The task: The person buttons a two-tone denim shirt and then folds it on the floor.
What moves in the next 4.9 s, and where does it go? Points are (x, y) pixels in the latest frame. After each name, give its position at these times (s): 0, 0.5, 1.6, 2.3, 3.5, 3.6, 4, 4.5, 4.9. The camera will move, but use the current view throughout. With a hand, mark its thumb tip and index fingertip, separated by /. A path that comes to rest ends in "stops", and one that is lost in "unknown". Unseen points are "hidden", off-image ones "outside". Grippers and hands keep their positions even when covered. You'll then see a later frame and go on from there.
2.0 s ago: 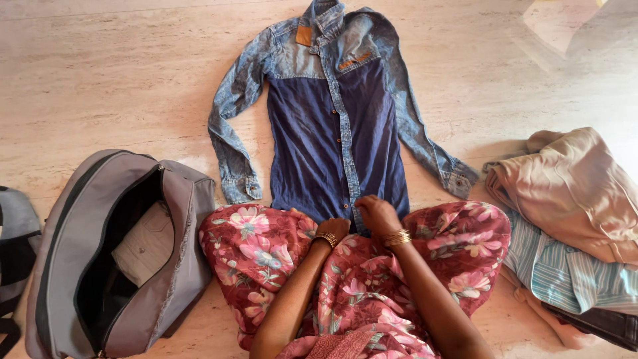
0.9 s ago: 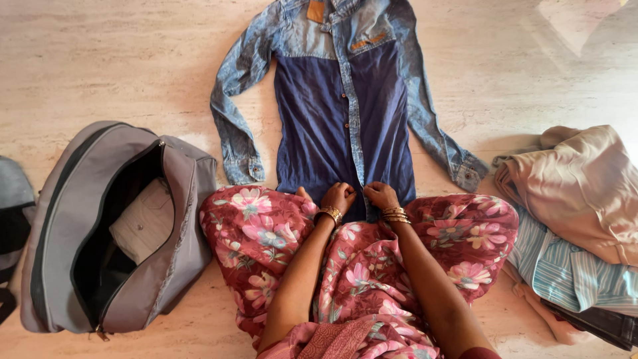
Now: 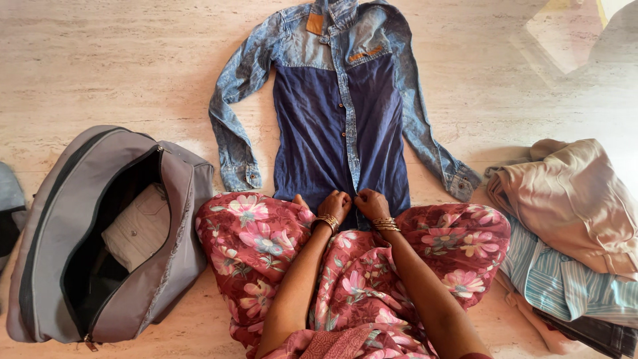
two-tone denim shirt: (336, 104) (337, 103) (337, 100) (337, 102) (337, 109) (338, 117) (344, 125) (337, 127) (338, 124)
left hand: (350, 201)/(347, 202) (353, 196)/(348, 196) (353, 192)/(351, 193) (351, 192)/(351, 192) (355, 207)/(352, 200) (358, 216)/(358, 211) (348, 198)/(350, 190) (339, 198)/(340, 195) (350, 204)/(344, 195)
right hand: (355, 196)/(360, 194) (358, 196)/(361, 192) (356, 194)/(357, 193) (352, 199)/(354, 196) (365, 198)/(365, 187) (370, 199)/(370, 199) (370, 199)/(368, 197) (349, 201)/(354, 191) (356, 199)/(359, 191)

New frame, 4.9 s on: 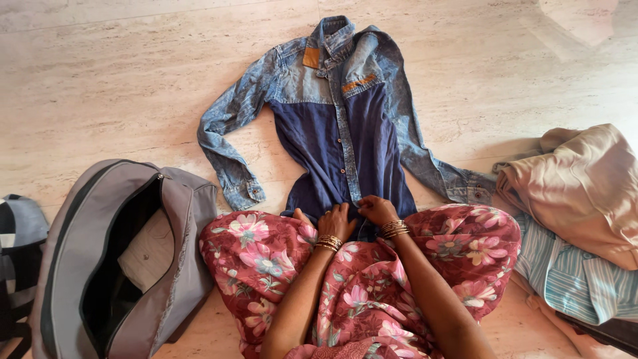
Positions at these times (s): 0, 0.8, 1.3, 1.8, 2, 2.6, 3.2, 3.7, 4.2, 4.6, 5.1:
two-tone denim shirt: (335, 139) (337, 140) (335, 140) (335, 154) (334, 149) (336, 140) (330, 114) (337, 121) (337, 127) (335, 127) (332, 130)
left hand: (353, 217)/(346, 208) (350, 222)/(352, 221) (348, 220)/(346, 217) (336, 216)/(335, 219) (337, 217)/(337, 216) (331, 169)/(322, 149) (324, 128)/(316, 109) (335, 208)/(332, 205) (352, 228)/(351, 225) (362, 229)/(357, 216) (364, 237)/(360, 234)
right hand: (360, 210)/(362, 202) (363, 205)/(362, 204) (362, 207)/(363, 206) (373, 211)/(373, 210) (370, 196)/(373, 191) (364, 162)/(369, 145) (369, 127)/(374, 117) (364, 221)/(368, 216) (351, 200)/(361, 193) (369, 198)/(371, 194) (354, 207)/(359, 203)

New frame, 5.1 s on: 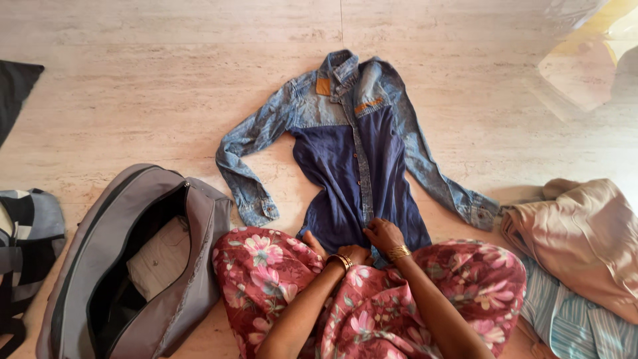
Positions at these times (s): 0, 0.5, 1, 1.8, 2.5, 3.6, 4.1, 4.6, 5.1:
two-tone denim shirt: (350, 156) (351, 160) (349, 172) (346, 181) stops
left hand: (373, 260)/(369, 258) (326, 226)/(325, 229) (360, 235)/(361, 234) (356, 223)/(352, 220) (363, 218)/(361, 219) (358, 212)/(359, 213) stops
right hand: (365, 230)/(370, 226) (412, 221)/(413, 222) (368, 237)/(371, 234) (365, 220)/(368, 216) (364, 220)/(366, 217) (363, 214)/(362, 212) (364, 219)/(365, 215) stops

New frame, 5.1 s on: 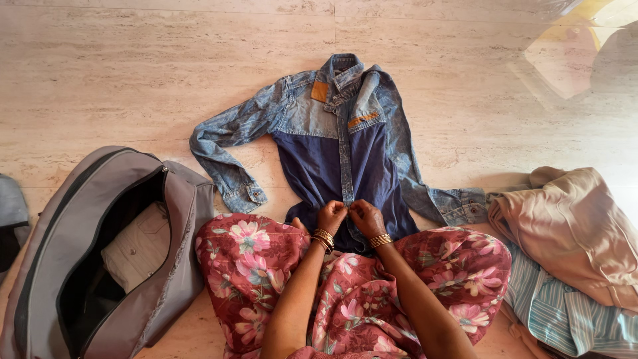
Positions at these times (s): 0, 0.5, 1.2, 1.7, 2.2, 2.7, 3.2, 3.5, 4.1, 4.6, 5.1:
two-tone denim shirt: (335, 168) (334, 169) (333, 166) (338, 174) (335, 195) stops
left hand: (349, 206)/(346, 205) (346, 207)/(342, 206) (347, 203)/(339, 199) (317, 205)/(314, 199) (348, 232)/(345, 231) (344, 202)/(344, 201) (347, 213)/(344, 211) (348, 213)/(345, 212) (348, 208)/(347, 208) (349, 207)/(346, 208) (350, 208)/(346, 203)
right hand: (351, 211)/(354, 206) (349, 213)/(349, 207) (350, 208)/(352, 204) (381, 205)/(381, 203) (346, 206)/(352, 199) (358, 215)/(359, 210) (357, 214)/(361, 209) (353, 213)/(356, 209) (351, 212)/(352, 207) stops

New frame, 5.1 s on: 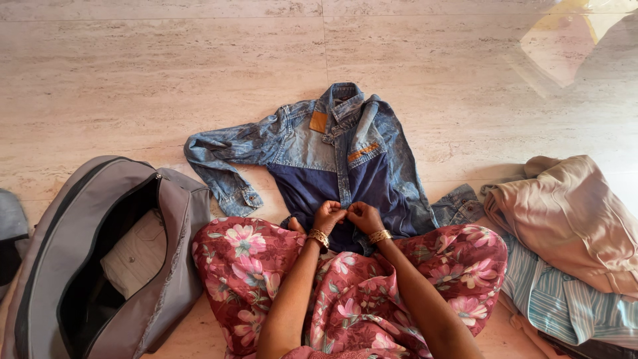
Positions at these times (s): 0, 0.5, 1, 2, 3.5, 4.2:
left hand: (347, 207)/(343, 202) (349, 213)/(341, 205) (339, 196)/(338, 198) (347, 191)/(343, 192) stops
right hand: (347, 212)/(349, 210) (354, 202)/(356, 201) (348, 187)/(351, 184) (352, 192)/(356, 190) (350, 191)/(352, 188) (347, 190)/(351, 189)

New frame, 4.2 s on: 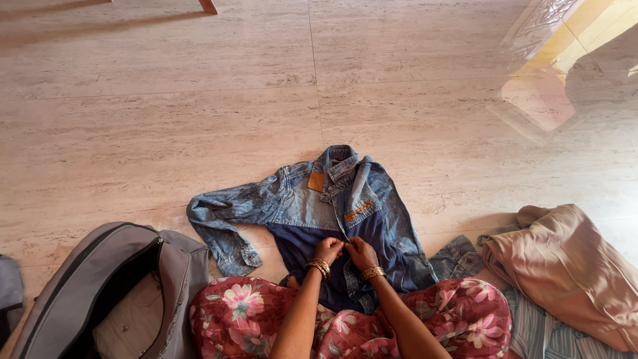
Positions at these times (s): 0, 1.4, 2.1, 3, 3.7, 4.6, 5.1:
two-tone denim shirt: (334, 234) (332, 233) (332, 233) (331, 236) (344, 260) (347, 251) (348, 249)
left hand: (346, 238)/(345, 241) (339, 235)/(342, 241) (341, 238)/(337, 239) (340, 238)/(332, 237) (318, 286)/(316, 282) (346, 233)/(345, 232) (353, 236)/(348, 237)
right hand: (346, 243)/(349, 240) (345, 244)/(345, 241) (344, 246)/(346, 242) (343, 239)/(342, 239) (391, 269)/(392, 262) (355, 232)/(359, 228) (356, 234)/(358, 232)

